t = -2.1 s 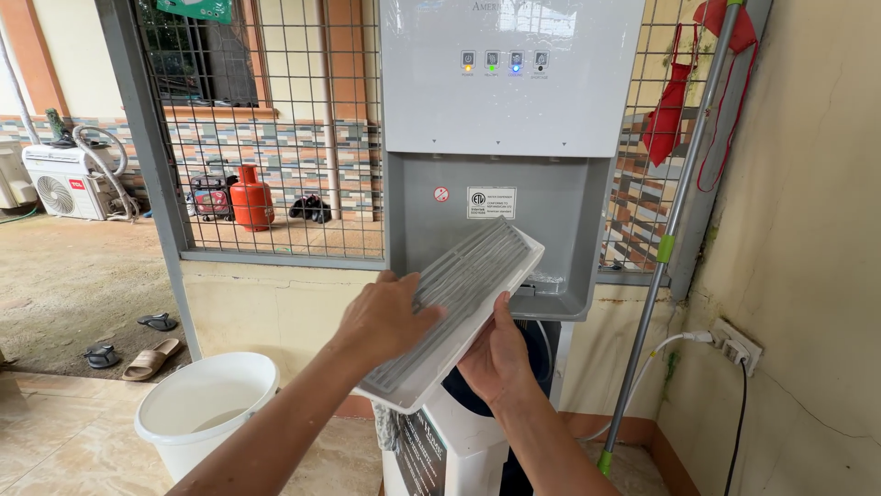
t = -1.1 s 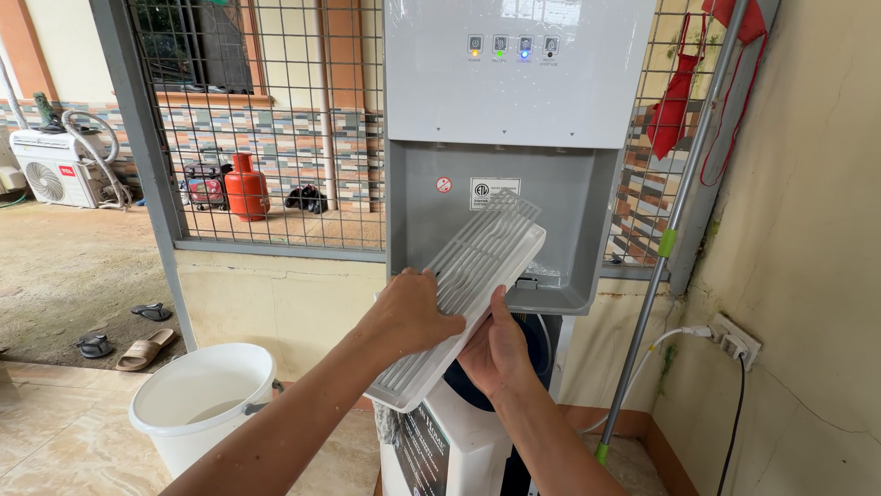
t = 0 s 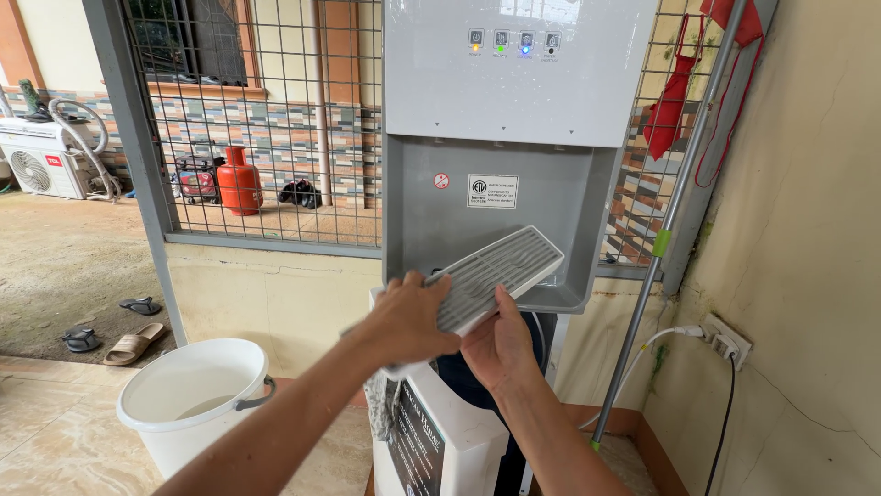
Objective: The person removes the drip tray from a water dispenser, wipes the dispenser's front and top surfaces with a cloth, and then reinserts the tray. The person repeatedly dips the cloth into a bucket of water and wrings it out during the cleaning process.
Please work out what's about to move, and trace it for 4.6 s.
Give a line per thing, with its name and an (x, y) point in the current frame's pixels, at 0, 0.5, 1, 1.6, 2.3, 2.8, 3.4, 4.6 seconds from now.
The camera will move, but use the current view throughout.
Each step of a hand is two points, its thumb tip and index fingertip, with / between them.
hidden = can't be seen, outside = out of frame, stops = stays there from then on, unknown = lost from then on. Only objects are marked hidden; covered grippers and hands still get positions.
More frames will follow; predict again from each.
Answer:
white drip tray: (468, 306) (503, 297) (501, 298) (472, 304) (492, 287) (479, 285) stops
gray slotted drip tray grille: (465, 292) (503, 281) (501, 285) (471, 296) (492, 274) (480, 274) stops
left hand: (456, 351)/(442, 279) (454, 304)/(472, 273) (451, 301)/(463, 272) (461, 241)/(446, 256) (478, 280)/(480, 295) (473, 278)/(476, 298) (442, 283)/(432, 264) (417, 301)/(425, 268)
right hand: (503, 287)/(475, 282) (520, 291)/(513, 296) (508, 289)/(505, 296) (529, 262)/(503, 269) (586, 314)/(566, 311) (575, 303)/(562, 315) (534, 306)/(545, 280) (554, 307)/(547, 278)

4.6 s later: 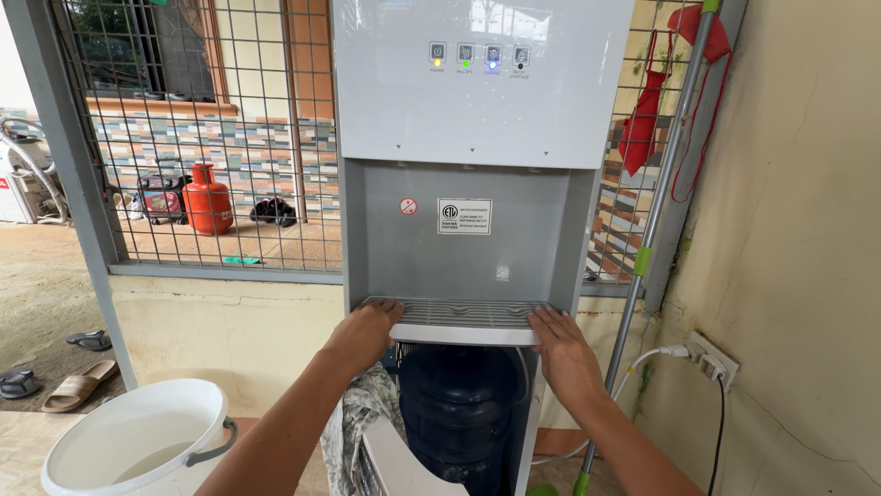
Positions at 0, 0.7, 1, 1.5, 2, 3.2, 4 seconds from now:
gray slotted drip tray grille: (461, 313) (473, 328) (469, 319) stops
gray patterned cloth: (366, 411) (366, 411) (366, 411) (366, 411) (389, 379) (381, 331) (402, 324)
left hand: (390, 340)/(399, 301) (423, 365)/(429, 328) (467, 352)/(464, 370) (477, 371)/(468, 383) (371, 370)/(368, 350) (383, 345)/(382, 327) (389, 341)/(404, 312)
right hand: (541, 343)/(533, 311) (539, 353)/(543, 342) (544, 360)/(546, 371) (563, 366)/(551, 387) (567, 368)/(552, 392) (562, 373)/(556, 402) (569, 376)/(560, 408)

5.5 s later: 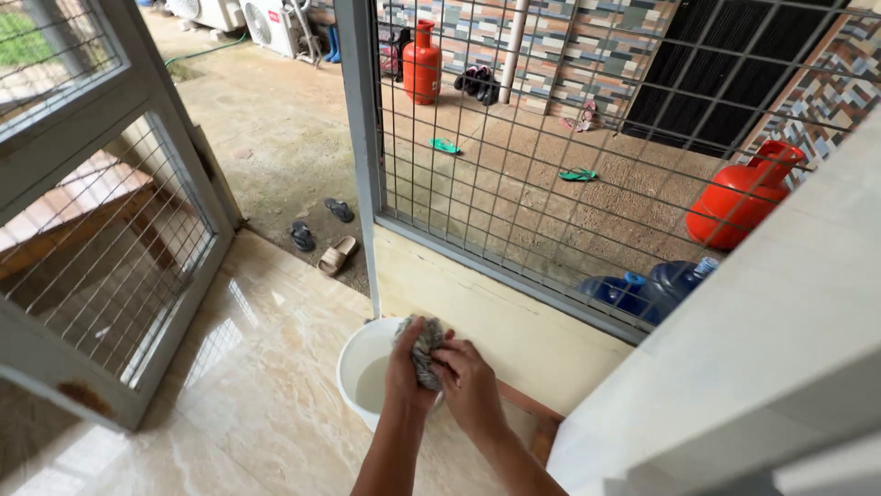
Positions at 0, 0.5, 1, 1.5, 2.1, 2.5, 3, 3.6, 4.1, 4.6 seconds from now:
gray patterned cloth: (427, 350) (409, 290) (410, 283) (484, 353) outside outside outside outside outside outside
left hand: (420, 327)/(429, 323) (420, 268)/(419, 278) (417, 259)/(410, 266) (481, 308)/(473, 306) outside/(660, 493) outside outside outside outside outside
right hand: (438, 363)/(439, 352) (435, 317)/(432, 318) (441, 329)/(440, 332) (501, 409)/(499, 402) outside outside outside outside outside outside

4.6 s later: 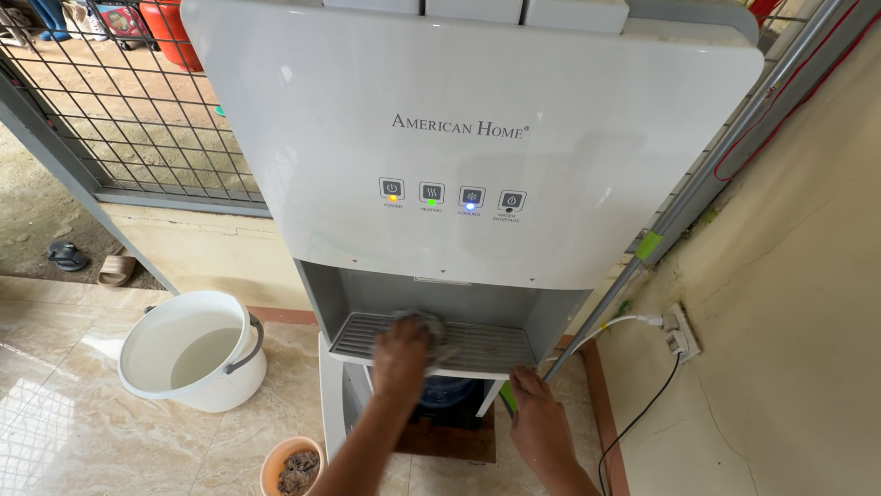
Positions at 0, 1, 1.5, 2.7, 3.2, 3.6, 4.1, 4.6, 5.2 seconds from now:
gray patterned cloth: (424, 338) (458, 337) (443, 341) (401, 280) (506, 301) (521, 329) (398, 326) (405, 368) (367, 379)
left hand: (417, 362)/(425, 334) (455, 370)/(468, 351) (450, 374)/(463, 350) (372, 276)/(348, 248) (496, 293)/(464, 268) (528, 346)/(532, 314) (385, 365)/(411, 344) (427, 378)/(399, 361) (361, 383)/(343, 357)
right hand: (521, 409)/(511, 372) (523, 413)/(511, 374) (521, 410)/(511, 373) (513, 405)/(506, 371) (508, 407)/(505, 377) (506, 405)/(507, 383) (515, 411)/(503, 371) (523, 389)/(498, 358) (518, 384)/(496, 358)

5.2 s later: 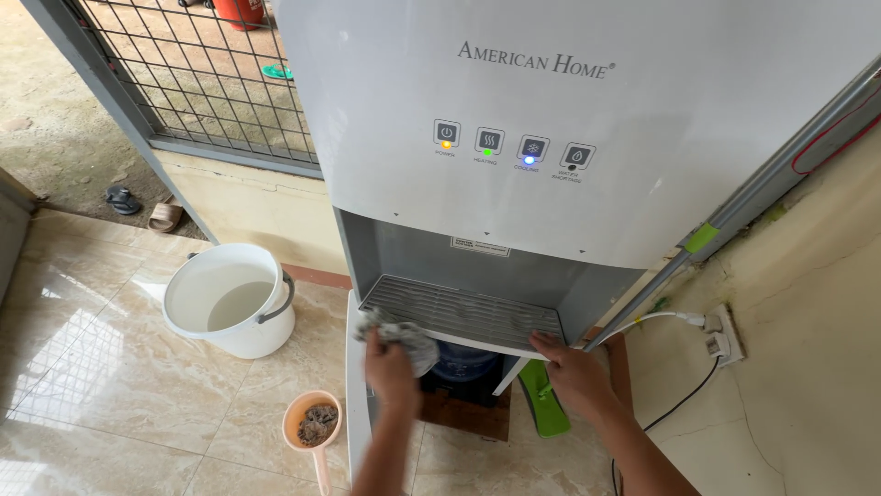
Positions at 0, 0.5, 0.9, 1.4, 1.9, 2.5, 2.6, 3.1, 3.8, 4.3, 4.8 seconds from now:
gray patterned cloth: (399, 342) (359, 357) (358, 288) (303, 351) outside (326, 317) (351, 293) (306, 365) (267, 457) (283, 427) (270, 321)
white dispenser cabinet door: (359, 411) (374, 408) (347, 382) (324, 384) (303, 392) (338, 376) (343, 370) (332, 369) (317, 376) (317, 376) (304, 397)
left hand: (394, 345)/(377, 319) (364, 384)/(366, 353) (354, 296)/(373, 282) (285, 383)/(311, 361) outside (331, 339)/(352, 323) (353, 310)/(371, 296) (285, 407)/(311, 384) (244, 464)/(252, 436) (281, 409)/(287, 388) (241, 293)/(267, 281)
right hand: (552, 363)/(531, 335) (386, 494)/(388, 473) (326, 463)/(330, 445) (276, 466)/(286, 448) (271, 488)/(278, 443) (293, 474)/(294, 442) (294, 470)/(296, 440) (284, 472)/(288, 444) (308, 443)/(295, 448) (309, 408)/(286, 409) (333, 363)/(338, 359)

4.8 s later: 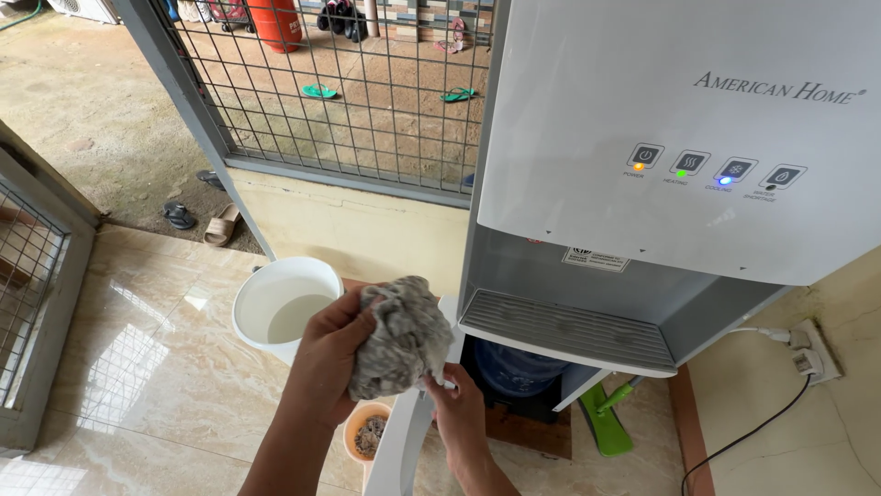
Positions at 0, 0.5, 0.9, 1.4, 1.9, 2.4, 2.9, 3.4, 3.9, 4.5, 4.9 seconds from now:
gray patterned cloth: (399, 335) (435, 304) (434, 328) (364, 445) (382, 419) (445, 279) (646, 253) (549, 150) (821, 131) (785, 90) (521, 78)
white dispenser cabinet door: (410, 413) (424, 386) (423, 393) (420, 387) (452, 368) stops
left hand: (373, 307)/(393, 295) (437, 302)/(429, 279) (429, 352)/(446, 319) (371, 484)/(385, 445) (365, 417)/(358, 380) (444, 268)/(431, 252) (698, 272)/(694, 214) (601, 191)/(598, 121) outside (870, 94)/outside (515, 33)/(542, 18)
right hand: (430, 380)/(430, 376) (399, 452)/(403, 412) (416, 467)/(406, 439) outside/(381, 453) (413, 490)/(394, 468) (560, 383)/(546, 371) (851, 260)/(794, 245) (874, 242)/(793, 235) (819, 250)/(763, 250) outside outside

